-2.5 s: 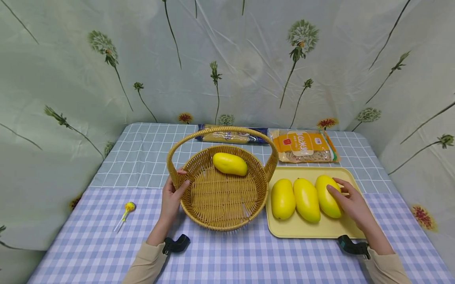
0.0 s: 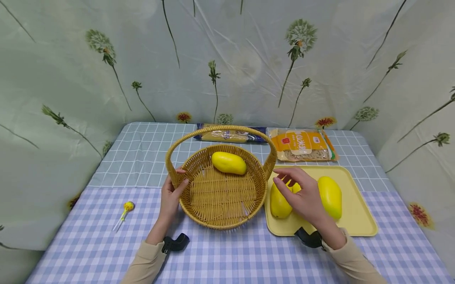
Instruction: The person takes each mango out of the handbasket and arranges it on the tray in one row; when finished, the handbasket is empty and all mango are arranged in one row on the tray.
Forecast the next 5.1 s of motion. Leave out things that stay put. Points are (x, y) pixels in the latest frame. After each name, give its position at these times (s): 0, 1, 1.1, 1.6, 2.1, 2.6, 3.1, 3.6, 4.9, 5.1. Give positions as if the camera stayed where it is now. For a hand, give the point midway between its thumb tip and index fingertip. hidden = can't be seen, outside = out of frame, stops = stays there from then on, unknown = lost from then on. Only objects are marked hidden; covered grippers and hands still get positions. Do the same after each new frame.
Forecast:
yellow mango: (229, 163) (229, 163) (229, 163) (227, 162) (227, 162) (227, 164) (228, 168) (228, 175) (224, 182) (222, 181)
right hand: (274, 179) (221, 161) (220, 160) (217, 158) (218, 159) (219, 161) (220, 165) (219, 170) (213, 179) (212, 178)

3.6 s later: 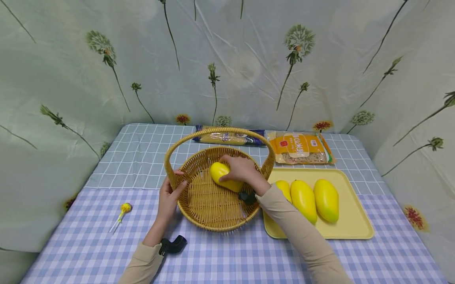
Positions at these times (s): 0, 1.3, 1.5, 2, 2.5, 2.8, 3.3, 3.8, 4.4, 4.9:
yellow mango: (226, 177) (223, 184) (221, 183) (217, 179) (220, 179) (225, 182) (248, 185) (281, 183) (322, 179) (350, 180)
right hand: (217, 171) (212, 180) (210, 179) (210, 175) (215, 177) (222, 182) (249, 185) (285, 178) (329, 176) (356, 175)

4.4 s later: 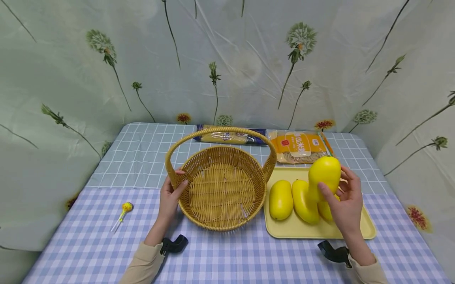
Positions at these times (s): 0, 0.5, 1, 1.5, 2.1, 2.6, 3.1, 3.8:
yellow mango: (324, 178) (352, 180) (353, 184) (351, 189) (349, 194) stops
right hand: (331, 175) (359, 175) (361, 178) (360, 185) (356, 188) (354, 188) (356, 188) (359, 190)

